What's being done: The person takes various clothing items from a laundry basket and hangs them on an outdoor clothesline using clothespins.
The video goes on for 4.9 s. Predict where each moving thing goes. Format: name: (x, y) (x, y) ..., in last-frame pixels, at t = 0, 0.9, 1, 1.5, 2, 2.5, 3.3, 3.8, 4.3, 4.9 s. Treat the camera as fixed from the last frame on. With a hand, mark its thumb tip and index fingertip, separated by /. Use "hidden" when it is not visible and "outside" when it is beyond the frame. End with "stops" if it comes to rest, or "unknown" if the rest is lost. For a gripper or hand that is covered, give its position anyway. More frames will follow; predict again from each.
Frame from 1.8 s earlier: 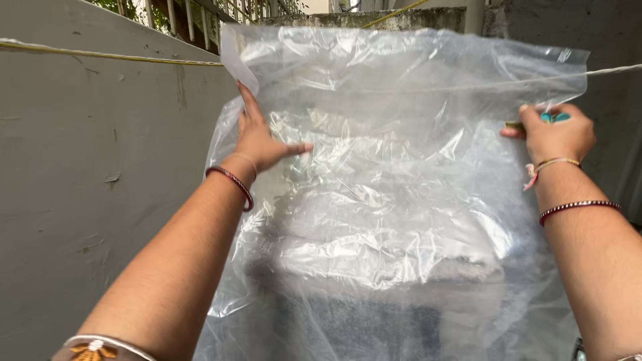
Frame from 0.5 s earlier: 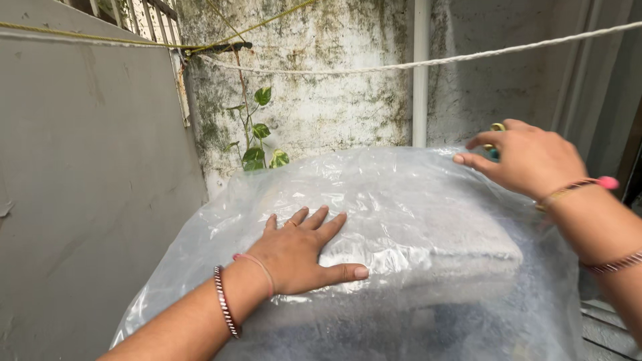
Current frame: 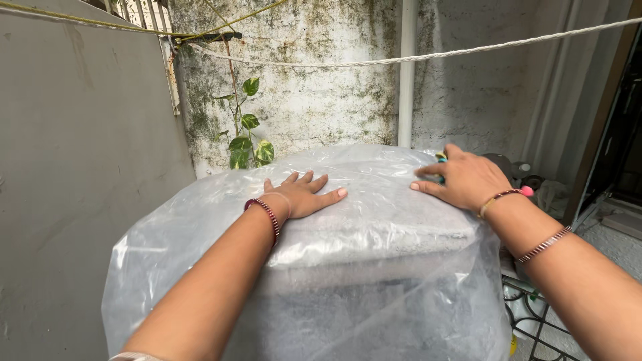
clear plastic sheet: (326, 256) (373, 268) (368, 263) (343, 260) hidden hidden hidden hidden hidden hidden
bunch of yellow and teal clothespins: (441, 162) (552, 166) (553, 154) (411, 170) (372, 168) (369, 190) stops
left hand: (345, 196)/(326, 177) (348, 194)/(317, 171) (339, 209)/(310, 187) (323, 190)/(304, 176) (300, 192)/(282, 173) (310, 204)/(287, 190) outside unknown
right hand: (411, 187)/(418, 172) (507, 166)/(537, 164) (509, 162)/(541, 150) (389, 180)/(401, 178) (352, 185)/(368, 144) (358, 185)/(377, 142) outside unknown

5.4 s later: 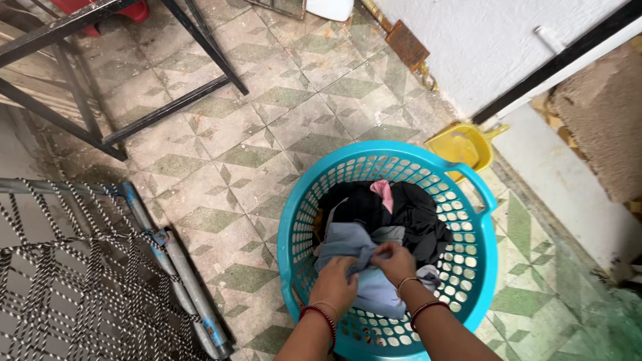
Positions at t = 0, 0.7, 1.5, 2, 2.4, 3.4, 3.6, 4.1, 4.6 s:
light blue shirt: (361, 267) (422, 263) hidden hidden hidden hidden hidden hidden hidden
left hand: (356, 276)/(355, 260) (502, 311)/(400, 162) unknown

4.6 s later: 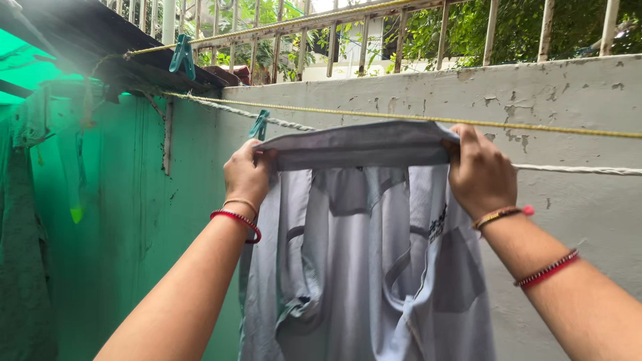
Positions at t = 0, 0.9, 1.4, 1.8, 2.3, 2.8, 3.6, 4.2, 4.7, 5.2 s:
light blue shirt: (361, 246) (361, 247) (342, 250) (336, 250) (341, 254) (341, 259) (333, 266) (395, 264) stops
teal clothespin: (259, 125) (259, 125) (256, 131) (254, 136) (251, 141) (309, 146) (321, 149) hidden hidden hidden
left hand: (273, 150)/(264, 147) (303, 143)/(288, 131) (292, 154)/(279, 152) (273, 138)/(267, 125) (246, 135)/(252, 143) (309, 148)/(307, 145) (381, 180)/(384, 169) outside unknown
right hand: (457, 147)/(454, 132) (441, 169)/(451, 171) (396, 164)/(395, 160) (343, 164)/(343, 161) (345, 169)/(351, 168) (346, 178)/(346, 168) (403, 198)/(412, 172) unknown

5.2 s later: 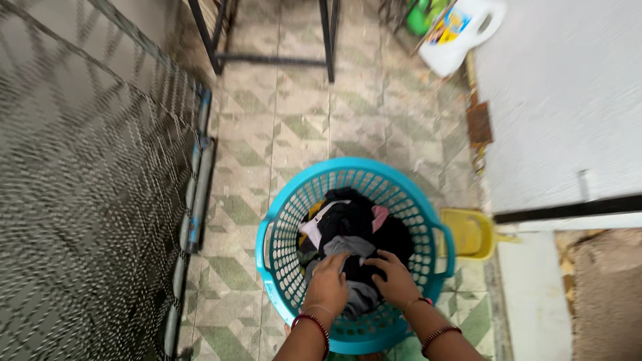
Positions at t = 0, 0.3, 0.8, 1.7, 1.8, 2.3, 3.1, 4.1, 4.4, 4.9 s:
gray T-shirt: (353, 271) (344, 272) (338, 281) hidden hidden hidden hidden hidden hidden hidden
left hand: (342, 275)/(347, 253) (326, 267)/(334, 249) (318, 291)/(317, 252) unknown
right hand: (374, 275)/(366, 263) (355, 280)/(355, 260) (341, 248)/(339, 250) unknown

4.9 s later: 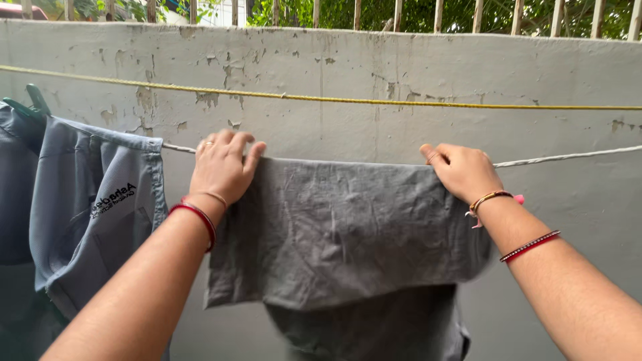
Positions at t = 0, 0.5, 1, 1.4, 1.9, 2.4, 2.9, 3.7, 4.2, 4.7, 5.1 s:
gray T-shirt: (346, 246) (343, 250) (347, 253) (326, 261) (334, 260) (370, 265) stops
left hand: (268, 151)/(254, 146) (218, 179)/(202, 185) (181, 124)/(204, 136) (180, 138)/(180, 136) (189, 245)/(148, 192) outside unknown
right hand: (426, 150)/(433, 164) (474, 165)/(502, 160) (515, 171)/(508, 176) (504, 178)/(503, 175) (490, 241)/(506, 219) outside unknown

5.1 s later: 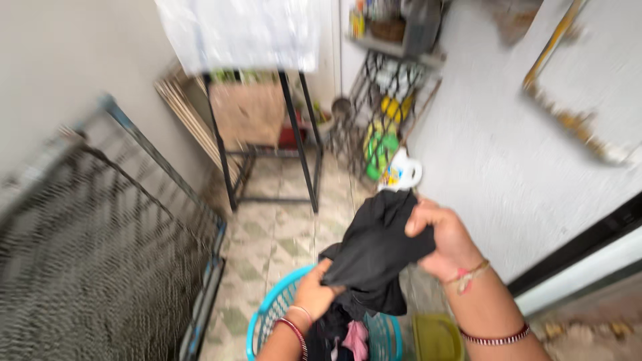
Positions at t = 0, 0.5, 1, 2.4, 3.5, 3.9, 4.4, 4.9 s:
black pants: (376, 251) (267, 207) outside outside outside outside outside outside
left hand: (349, 289)/(333, 255) (151, 103)/(160, 113) outside outside outside outside outside outside
right hand: (412, 222)/(386, 200) (316, 162)/(318, 139) outside outside outside outside outside outside

